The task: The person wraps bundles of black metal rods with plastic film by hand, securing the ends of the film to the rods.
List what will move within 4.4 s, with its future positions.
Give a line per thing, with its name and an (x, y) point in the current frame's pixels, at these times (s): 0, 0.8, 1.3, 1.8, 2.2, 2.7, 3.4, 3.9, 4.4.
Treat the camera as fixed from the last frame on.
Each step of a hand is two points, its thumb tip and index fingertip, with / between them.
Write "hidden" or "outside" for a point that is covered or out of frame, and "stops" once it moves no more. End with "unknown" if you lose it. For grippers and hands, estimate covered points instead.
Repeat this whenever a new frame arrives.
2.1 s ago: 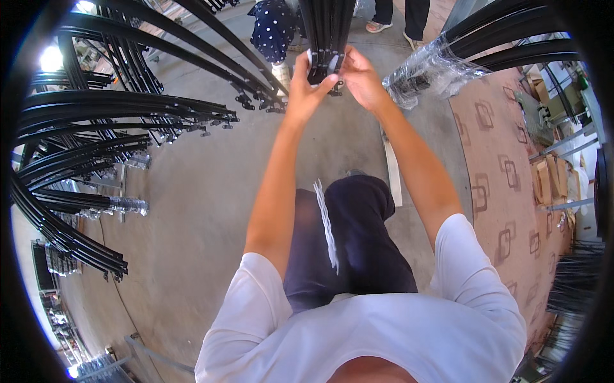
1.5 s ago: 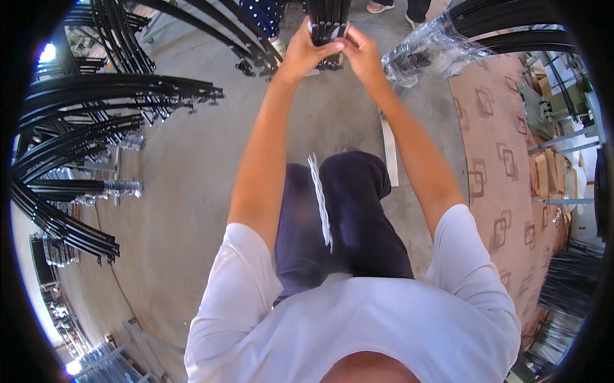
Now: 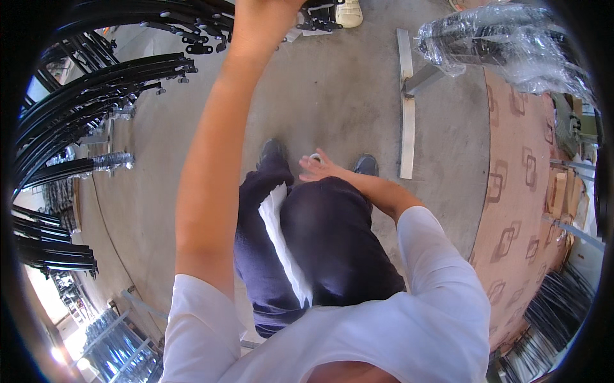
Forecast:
roll of clear plastic film: (315, 160) (444, 52) (425, 44) (386, 5) outside (427, 32) outside outside outside
right hand: (310, 175)/(298, 171) (494, 41)/(449, 4) (479, 30)/outside (419, 11)/outside outside (463, 18)/outside outside outside outside

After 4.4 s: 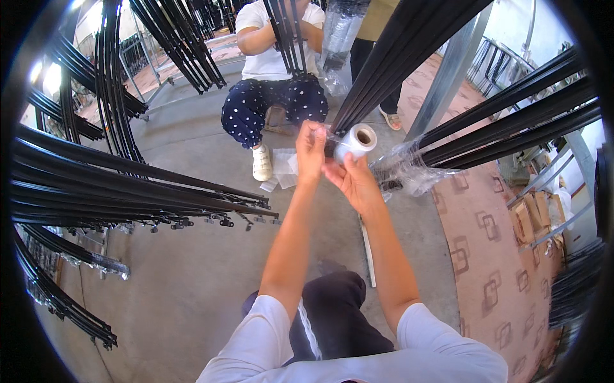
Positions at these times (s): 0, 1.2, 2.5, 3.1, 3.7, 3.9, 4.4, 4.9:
roll of clear plastic film: (356, 144) hidden (310, 128) (322, 181) (333, 178) (331, 188) (296, 159) (263, 130)
bundle of black metal rods: (393, 56) (325, 97) (428, 40) (403, 41) (377, 72) (352, 75) (308, 91) (287, 100)
left hand: (322, 127)/(322, 130) (303, 139)/(283, 115) (318, 135)/(323, 117) (327, 198)/(325, 167) (330, 194)/(331, 167) (317, 162)/(316, 142) (306, 155)/(310, 140) (273, 144)/(275, 127)
right hand: (351, 150)/(339, 146) (307, 125)/(302, 121) (331, 149)/(334, 145) (306, 151)/(302, 144) (326, 188)/(339, 170) (320, 190)/(335, 176) (313, 121)/(320, 103) (271, 118)/(260, 118)

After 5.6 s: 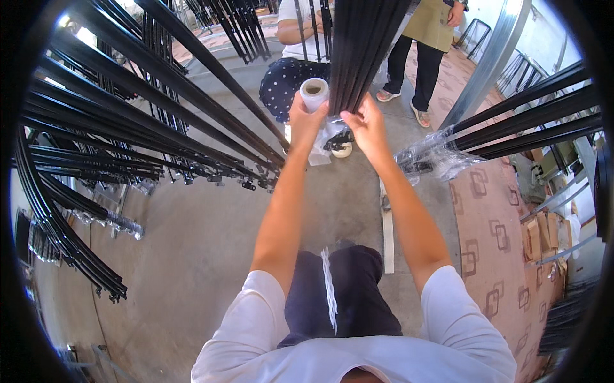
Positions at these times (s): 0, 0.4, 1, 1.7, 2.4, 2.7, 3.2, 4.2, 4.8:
roll of clear plastic film: (314, 95) (322, 101) (334, 123) (354, 164) (389, 142) (323, 100) (313, 123) (369, 180) (395, 152)
bundle of black metal rods: (360, 50) (375, 62) (394, 69) (382, 69) (344, 60) (352, 70) (371, 68) (371, 68) (362, 65)
left hand: (329, 103)/(318, 89) (342, 121)/(322, 88) (340, 134)/(329, 105) (333, 164)/(338, 136) (348, 124)/(345, 107) (332, 120)/(337, 114) (323, 130)/(303, 115) (369, 191)/(369, 169) (349, 134)/(350, 121)
right hand: (343, 112)/(351, 105) (351, 114)/(357, 100) (365, 112)/(370, 94) (350, 170)/(360, 149) (383, 134)/(396, 130) (332, 105)/(335, 98) (323, 127)/(316, 116) (359, 189)/(369, 166) (381, 149)/(399, 143)

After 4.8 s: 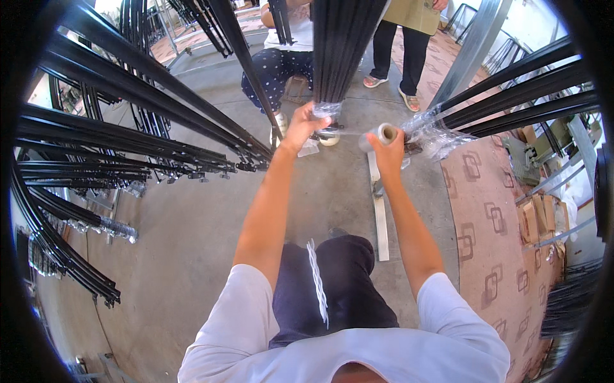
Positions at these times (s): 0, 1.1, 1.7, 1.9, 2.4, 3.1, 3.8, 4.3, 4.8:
roll of clear plastic film: (381, 136) (322, 135) (347, 179) (355, 183) (340, 159) (317, 123) (323, 156) (366, 261) (304, 278)
bundle of black metal rods: (341, 48) (413, 49) (418, 64) (418, 64) (381, 70) (389, 44) (430, 33) (409, 54) (350, 24)
left hand: (331, 120)/(331, 106) (331, 146)/(316, 124) (329, 193)/(332, 172) (334, 164)/(342, 137) (330, 168)/(340, 136) (324, 144)/(321, 114) (316, 188)/(327, 159) (353, 288)/(372, 261) (314, 314)/(307, 276)
right hand: (366, 134)/(385, 127) (329, 108)/(318, 111) (335, 196)/(340, 168) (349, 192)/(357, 173) (356, 125)/(361, 110) (334, 118)/(329, 116) (337, 164)/(339, 153) (340, 163)/(330, 148) (426, 149)/(409, 117)

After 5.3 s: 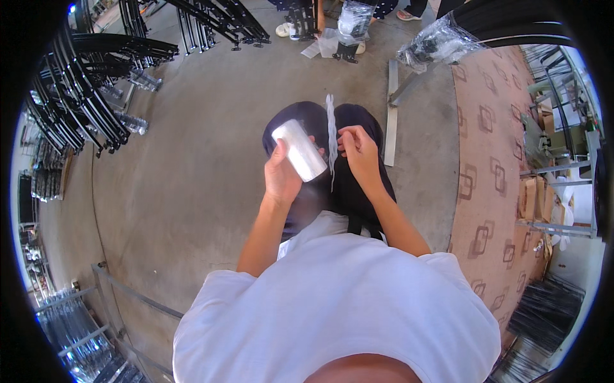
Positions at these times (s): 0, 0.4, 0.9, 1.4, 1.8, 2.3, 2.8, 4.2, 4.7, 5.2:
roll of clear plastic film: (299, 150) (342, 211) (312, 211) (316, 207) stops
bundle of black metal rods: (302, 17) (302, 17) (302, 17) (302, 17) (302, 17) outside outside outside outside outside
white foam sheet: hidden (325, 136) (278, 139) (280, 126) (297, 94) (301, 41) (318, 31) (320, 43) (321, 48) (317, 58)
left hand: (278, 137)/(300, 125) (344, 221)/(345, 198) (311, 218)/(316, 200) (299, 160)/(294, 132) (304, 168)/(300, 145) outside (289, 2)/outside (309, 1)/outside (300, 1)/outside outside
right hand: (344, 135)/(342, 134) (323, 133)/(329, 129) (282, 140)/(283, 131) (295, 134)/(293, 134) (327, 74)/(326, 77) (321, 19)/(326, 10) (315, 6)/outside (308, 2)/(309, 1) (312, 14)/(312, 11) (320, 35)/(318, 21)

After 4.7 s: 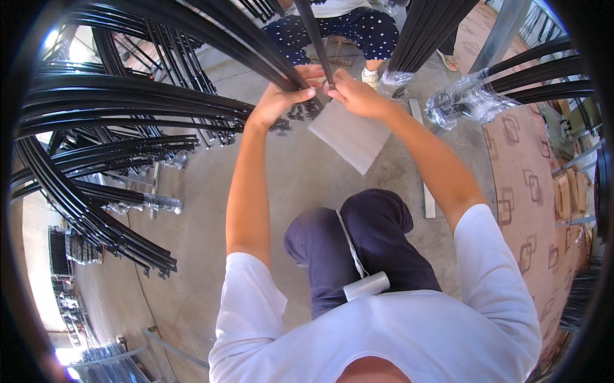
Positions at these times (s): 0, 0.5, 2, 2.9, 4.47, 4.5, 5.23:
bundle of black metal rods: (259, 43) (295, 57) (291, 53) (330, 25) (313, 44) (313, 45) (318, 56)
white foam sheet: (350, 134) (347, 142) (326, 113) (341, 115) (333, 125) (333, 125) (320, 111)
left hand: (318, 92)/(321, 77) (328, 86)/(340, 72) (307, 104)/(306, 100) (323, 95)/(320, 91) (315, 99)/(309, 99) stops
right hand: (331, 95)/(330, 88) (344, 113)/(338, 98) (339, 90)/(337, 86) (348, 89)/(344, 84) (346, 99)/(344, 94) (346, 99)/(345, 94) (357, 87)/(348, 81)

